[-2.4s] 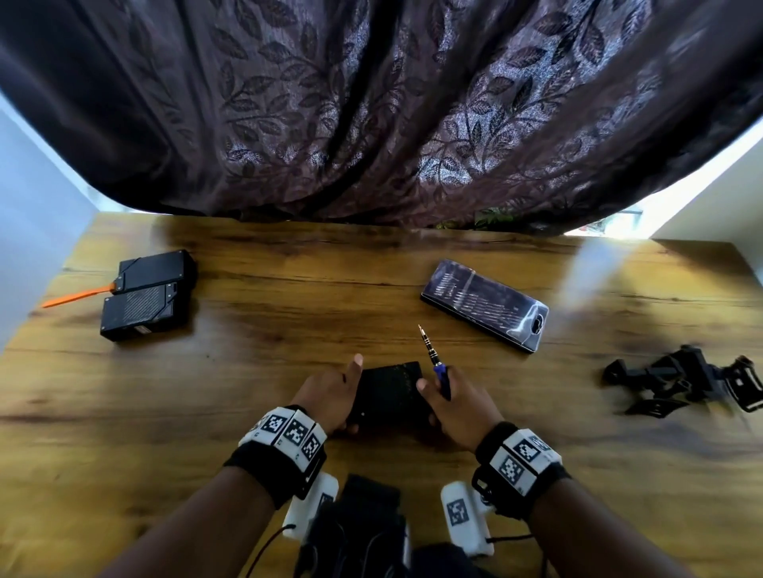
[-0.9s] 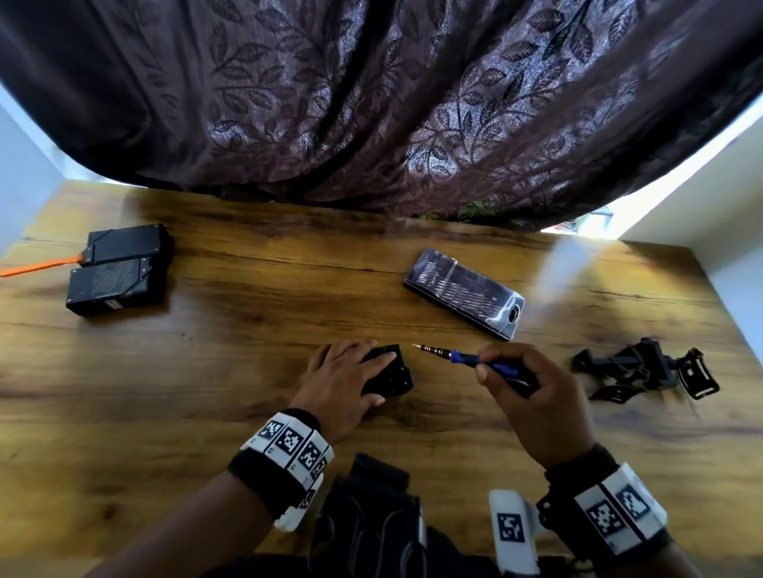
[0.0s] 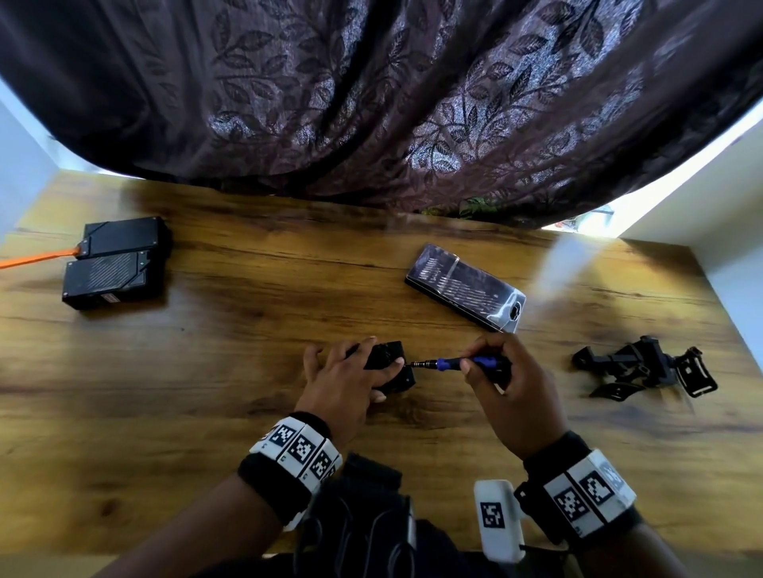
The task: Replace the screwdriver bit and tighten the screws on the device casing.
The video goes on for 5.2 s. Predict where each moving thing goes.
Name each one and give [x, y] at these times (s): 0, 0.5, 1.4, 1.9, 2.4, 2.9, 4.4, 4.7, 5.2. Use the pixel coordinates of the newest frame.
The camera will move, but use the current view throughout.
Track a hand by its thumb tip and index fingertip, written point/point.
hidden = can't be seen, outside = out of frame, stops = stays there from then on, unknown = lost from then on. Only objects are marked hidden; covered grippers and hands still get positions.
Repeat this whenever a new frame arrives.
blue and black precision screwdriver: [461, 364] [457, 363] [437, 349] [419, 347] [420, 348] [424, 348] [418, 348] [423, 335] [446, 322]
left hand: [377, 382]/[401, 349] [375, 383]/[401, 349] [383, 383]/[402, 348] [383, 385]/[387, 334] stops
right hand: [465, 368]/[470, 354] [461, 366]/[466, 353] [434, 350]/[426, 332] [411, 331]/[419, 329] [410, 329]/[422, 334] [414, 330]/[423, 331] [415, 347]/[409, 342] [412, 336]/[423, 326] [441, 324]/[450, 310]

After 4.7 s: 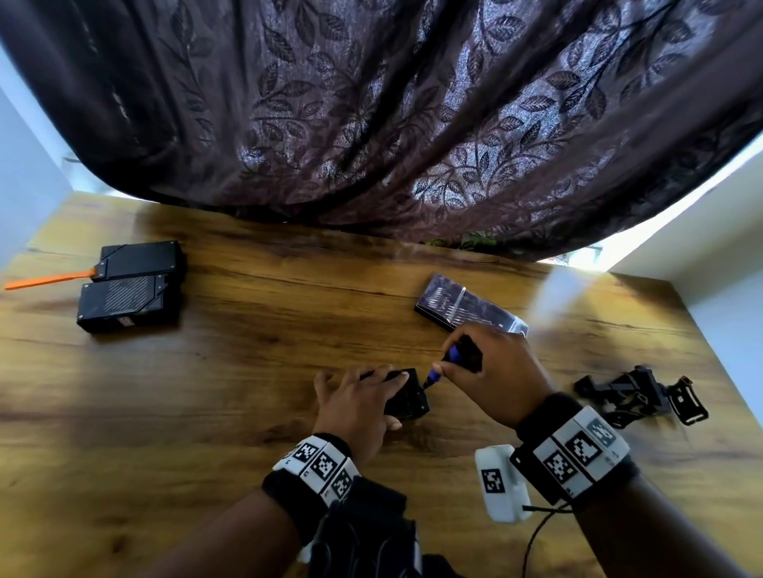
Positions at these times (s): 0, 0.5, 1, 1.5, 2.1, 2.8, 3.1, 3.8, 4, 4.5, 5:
blue and black precision screwdriver: [446, 364] [469, 352] [482, 378] [471, 383] [470, 384] [468, 384] [468, 383] [452, 388] [449, 390] stops
left hand: [399, 411]/[405, 361] [398, 411]/[407, 363] [388, 413]/[424, 378] stops
right hand: [435, 365]/[446, 355] [465, 354]/[474, 340] [479, 378]/[492, 368] [468, 385]/[480, 376] [465, 384]/[478, 377] [463, 384]/[474, 377] [464, 384]/[476, 377] [449, 392]/[446, 387] [435, 372]/[443, 375] [428, 373]/[435, 376] [434, 367]/[438, 373]

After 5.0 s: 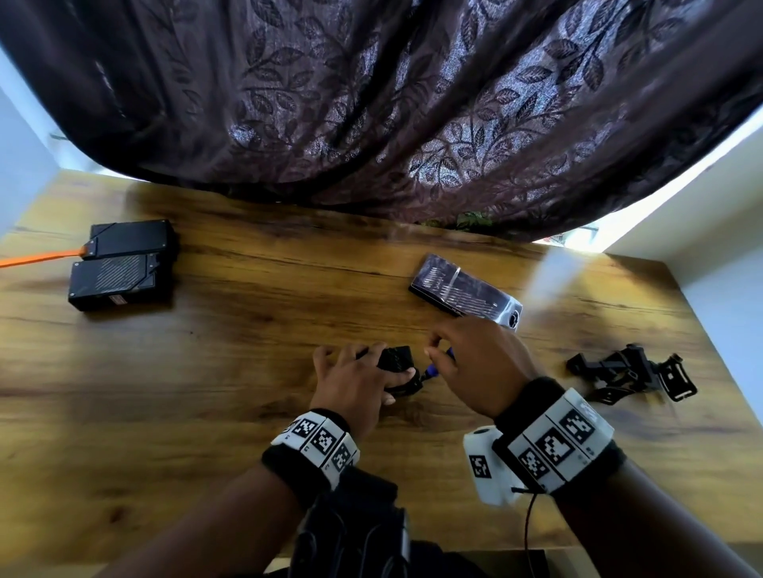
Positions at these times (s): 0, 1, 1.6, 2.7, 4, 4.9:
blue and black precision screwdriver: [436, 366] [440, 364] [439, 364] [473, 346] [398, 335] [396, 335]
left hand: [388, 385]/[416, 359] [388, 385]/[417, 359] [386, 385]/[416, 359] [372, 377]/[371, 328] [349, 356]/[355, 343] [349, 356]/[355, 345]
right hand: [427, 342]/[430, 348] [433, 365]/[435, 367] [431, 354]/[437, 361] [473, 350]/[482, 332] [400, 338]/[404, 331] [398, 337]/[402, 331]

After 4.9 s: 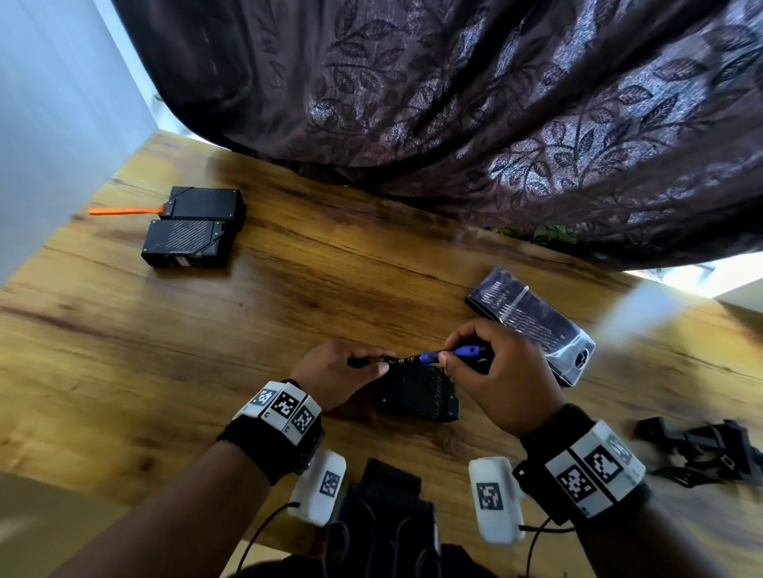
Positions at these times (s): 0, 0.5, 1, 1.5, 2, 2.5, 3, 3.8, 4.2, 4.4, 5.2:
blue and black precision screwdriver: [442, 355] [440, 354] [407, 341] [404, 339] [407, 336] [408, 338] [403, 338] [400, 344] [401, 350] [410, 338] [416, 334]
right hand: [444, 358]/[449, 353] [441, 357]/[446, 353] [403, 342]/[405, 340] [398, 338]/[401, 329] [404, 338]/[392, 319] [406, 339]/[392, 320] [399, 343]/[385, 317] [398, 346]/[403, 335] [390, 325]/[428, 335] [395, 338]/[414, 326] [398, 337]/[422, 322]

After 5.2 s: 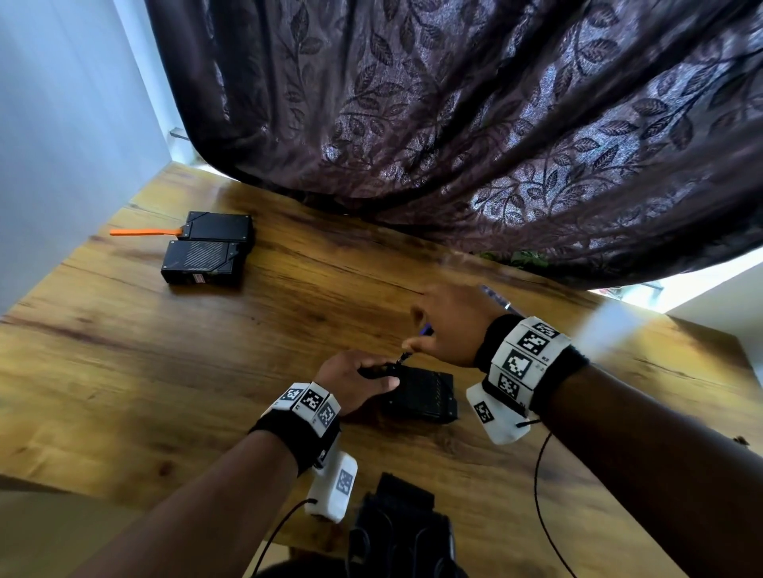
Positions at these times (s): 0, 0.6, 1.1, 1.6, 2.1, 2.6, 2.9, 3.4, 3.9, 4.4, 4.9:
blue and black precision screwdriver: [420, 337] [414, 347] [468, 343] [473, 362] [456, 396] [446, 399] [443, 399] [410, 386] [406, 382] stops
left hand: [396, 379]/[390, 358] [396, 380]/[393, 359] [397, 368]/[396, 367] [394, 390]/[394, 362] [387, 407]/[397, 355] stops
right hand: [405, 339]/[424, 328] [398, 329]/[434, 331] [458, 335]/[469, 347] [485, 364]/[485, 362] [465, 398]/[470, 400] [454, 399]/[458, 403] [449, 399]/[454, 400] [407, 385]/[407, 376] [403, 386]/[387, 355] [393, 384]/[385, 351] [393, 365]/[396, 349]

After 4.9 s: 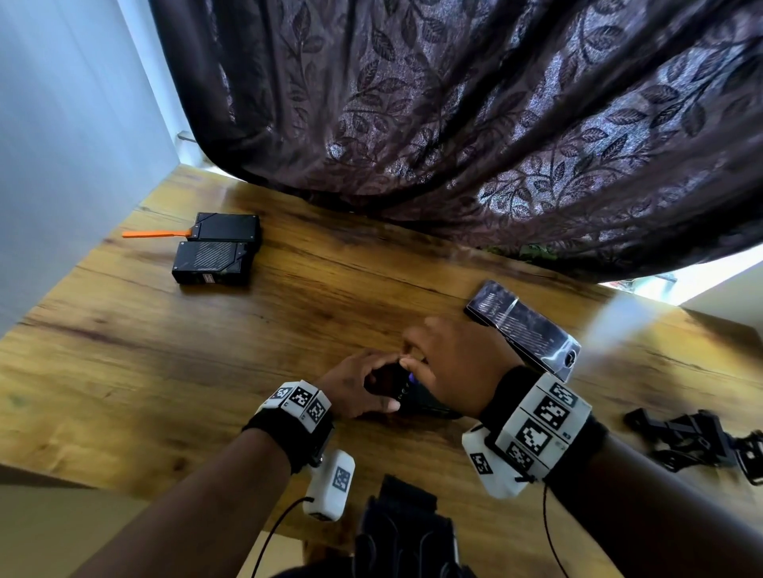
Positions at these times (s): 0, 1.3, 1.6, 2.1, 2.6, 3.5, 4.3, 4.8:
blue and black precision screwdriver: [412, 377] [411, 378] [414, 383] [413, 380] [413, 381] [416, 383] [483, 385] [540, 367]
left hand: [396, 404]/[402, 362] [397, 401]/[398, 357] [397, 400]/[397, 355] [398, 403]/[395, 359] [398, 404]/[404, 351] [400, 407]/[409, 352] [408, 369]/[407, 360] [423, 390]/[401, 363]
right hand: [400, 360]/[403, 344] [404, 376]/[401, 356] [417, 386]/[405, 373] [415, 391]/[401, 371] [402, 366]/[431, 371] [404, 368]/[444, 373] [485, 378]/[491, 392] [549, 384]/[527, 386]

